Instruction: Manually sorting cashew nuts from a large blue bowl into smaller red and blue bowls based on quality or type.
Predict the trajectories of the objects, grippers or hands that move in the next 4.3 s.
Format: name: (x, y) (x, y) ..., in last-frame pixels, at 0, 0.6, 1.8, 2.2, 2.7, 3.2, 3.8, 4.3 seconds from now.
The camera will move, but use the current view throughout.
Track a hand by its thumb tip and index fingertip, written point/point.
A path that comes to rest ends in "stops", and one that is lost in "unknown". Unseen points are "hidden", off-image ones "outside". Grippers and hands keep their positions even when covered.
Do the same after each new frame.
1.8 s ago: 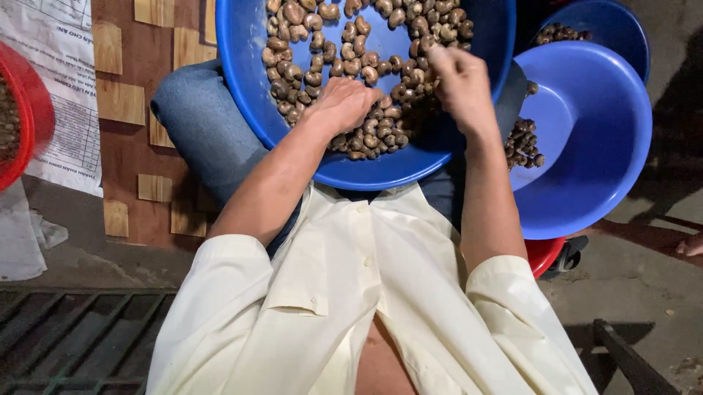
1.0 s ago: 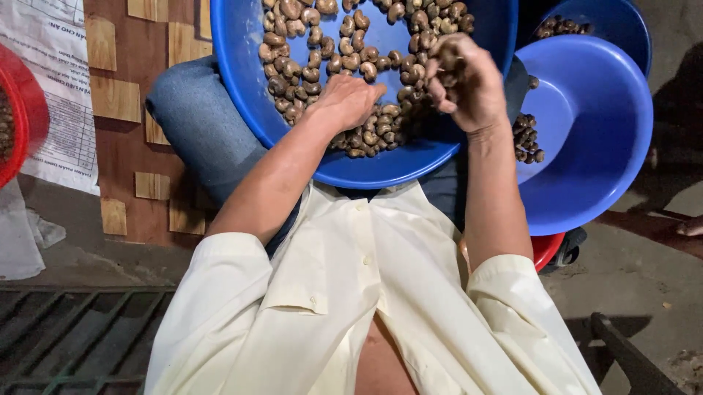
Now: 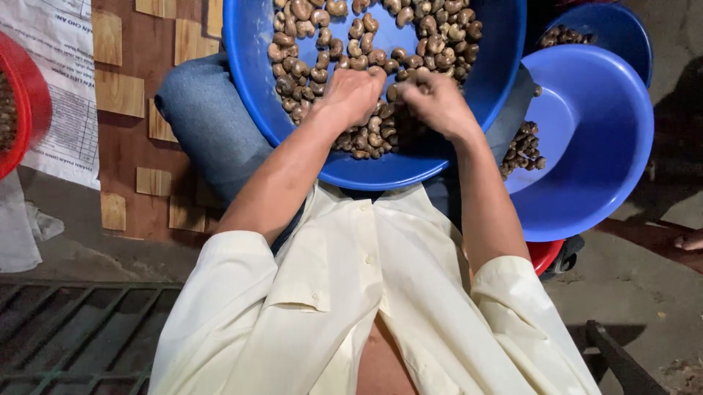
first handful of brown cashew nuts: hidden (396, 104) (514, 168) hidden hidden hidden hidden hidden
second handful of brown cashew nuts: hidden hidden hidden hidden hidden (414, 22) (424, 25) (434, 29)
left hand: (365, 89)/(367, 89) (409, 98)/(412, 85) (417, 66)/(434, 37) (322, 35)/(336, 10) (326, 41)/(334, 35) (313, 39)/(328, 44) outside (345, 36)/(336, 35)
right hand: (402, 91)/(403, 91) (416, 64)/(378, 64) (530, 165)/(522, 164) (574, 146)/(590, 136) (393, 61)/(391, 22) (412, 18)/(411, 3) (378, 66)/(387, 47) outside/(427, 5)

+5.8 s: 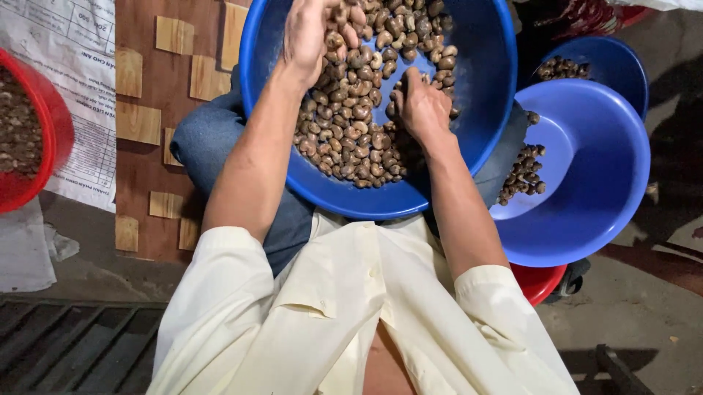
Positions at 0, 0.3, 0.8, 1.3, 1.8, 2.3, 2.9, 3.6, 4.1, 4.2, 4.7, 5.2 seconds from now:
second handful of brown cashew nuts: hidden (416, 96) hidden hidden hidden hidden (455, 75) (419, 88) (445, 80) (439, 79) hidden hidden
small bunch of brown cashew nuts: (338, 27) (335, 28) (330, 28) (324, 28) (335, 57) hidden hidden hidden hidden hidden (356, 86) (330, 121)
left hand: outside/(359, 14) (349, 52)/(359, 31) (351, 64)/(352, 59) outside/(346, 7) (343, 37)/(344, 39) (365, 72)/(360, 68) (370, 97)/(379, 87) (370, 96)/(377, 88) (373, 97)/(380, 91) (373, 98)/(376, 93) (367, 63)/(371, 65) (331, 90)/(337, 96)
right hand: (398, 91)/(412, 82) (406, 58)/(407, 63) (393, 50)/(396, 54) (378, 74)/(391, 66) (380, 67)/(388, 63) (417, 73)/(431, 66) (468, 56)/(455, 46) (419, 88)/(429, 84) (464, 51)/(440, 39) (465, 46)/(435, 45) (393, 95)/(398, 87) (375, 97)/(384, 96)

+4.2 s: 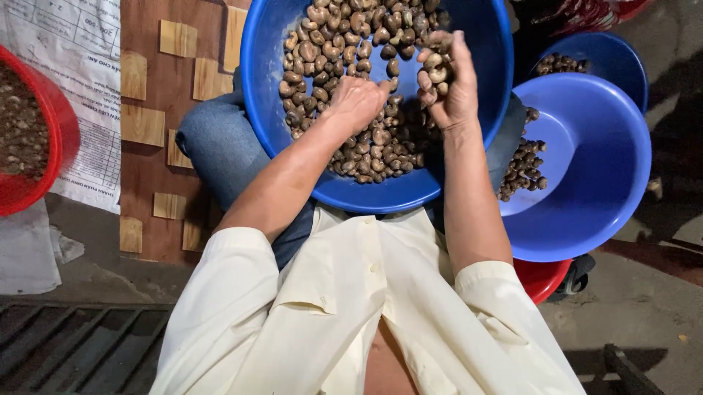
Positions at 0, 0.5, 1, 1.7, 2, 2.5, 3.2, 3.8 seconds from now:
second handful of brown cashew nuts: (438, 70) hidden hidden (405, 115) (497, 124) (525, 184) hidden hidden
small bunch of brown cashew nuts: hidden (356, 79) (331, 115) hidden hidden hidden hidden hidden
left hand: (374, 93)/(377, 89) (366, 55)/(370, 58) (332, 84)/(338, 90) (435, 113)/(437, 93) (378, 105)/(379, 84) (341, 108)/(353, 99) (344, 70)/(357, 36) (341, 90)/(348, 86)
right hand: (463, 37)/(433, 37) (393, 89)/(398, 82) (375, 94)/(384, 92) (410, 79)/(387, 83) (528, 103)/(509, 88) (549, 177)/(535, 174) (375, 137)/(378, 113) (419, 82)/(406, 76)

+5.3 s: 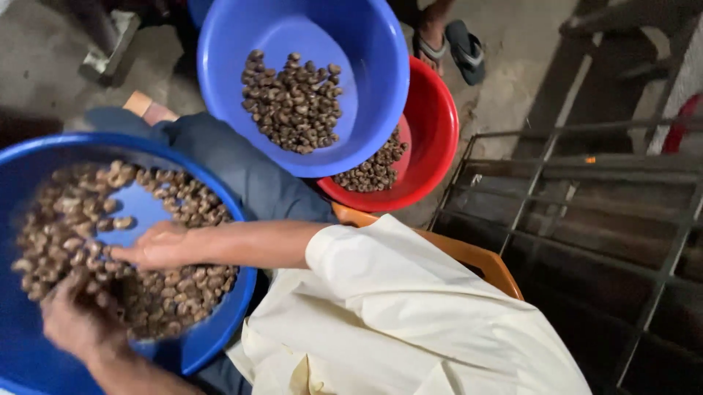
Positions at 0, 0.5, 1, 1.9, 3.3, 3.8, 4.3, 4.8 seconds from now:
third handful of brown cashew nuts: hidden hidden hidden (46, 329) (95, 237) (315, 71) (266, 80) hidden
left hand: (73, 281)/(79, 282) (72, 304)/(72, 310) (129, 284)/(104, 284) (12, 336)/(16, 317) (79, 272)/(69, 272) (134, 235)/(107, 228) (150, 242)/(126, 230) (87, 272)/(42, 259)
right hand: (143, 238)/(125, 255) (133, 268)/(129, 266) (119, 265)/(130, 257) (100, 243)/(116, 238) (57, 219)/(63, 223) (304, 41)/(297, 48) (247, 69)/(247, 37) (113, 274)/(88, 274)

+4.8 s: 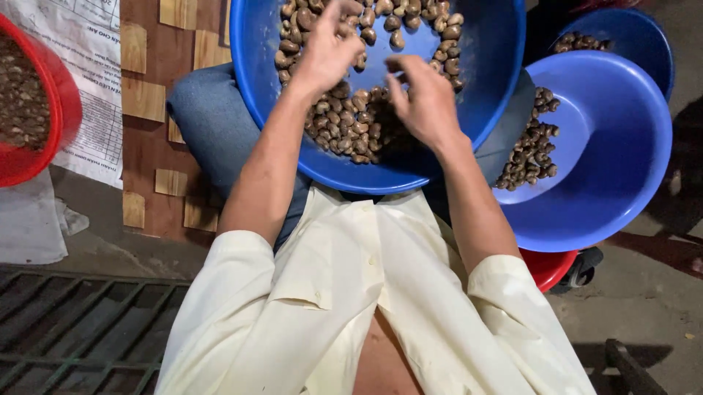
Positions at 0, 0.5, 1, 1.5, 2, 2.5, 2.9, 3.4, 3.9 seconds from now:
fourth handful of brown cashew nuts: hidden hidden (384, 50) (394, 39) (407, 25) (403, 34) (399, 40) (391, 57) (383, 72)
left hand: (353, 49)/(360, 8) (337, 30)/(336, 24) (339, 52)/(337, 66) (318, 11)/(334, 15) (342, 48)/(339, 42) (338, 43)/(341, 68) (337, 38)/(340, 75) (338, 48)/(341, 63) (306, 2)/(327, 14)
right hand: (392, 79)/(392, 60) (368, 65)/(373, 42) (384, 34)/(379, 31) (352, 58)/(365, 31) (421, 10)/(398, 7) (385, 52)/(408, 40) (408, 9)/(395, 29) (365, 55)/(377, 47) (372, 31)/(374, 48)

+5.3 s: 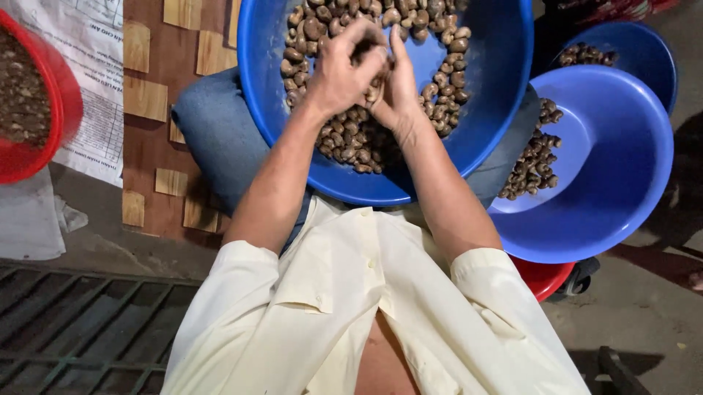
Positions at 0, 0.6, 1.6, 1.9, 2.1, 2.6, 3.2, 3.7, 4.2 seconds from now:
fourth handful of brown cashew nuts: (376, 75) (509, 88) hidden hidden hidden hidden hidden hidden hidden
left hand: (379, 50)/(382, 46) (366, 31)/(369, 14) (366, 82)/(365, 71) (374, 115)/(387, 98) (396, 132)/(406, 122) (392, 94)/(394, 92) (377, 80)/(367, 87) (351, 93)/(351, 108) (371, 76)/(369, 70)
right hand: (398, 31)/(354, 49) (548, 66)/(521, 61) (393, 317)/(394, 344) (442, 350)/(396, 384) (470, 333)/(456, 357) (513, 233)/(521, 236) (385, 108)/(374, 87) (426, 72)/(424, 57) (367, 118)/(376, 109)

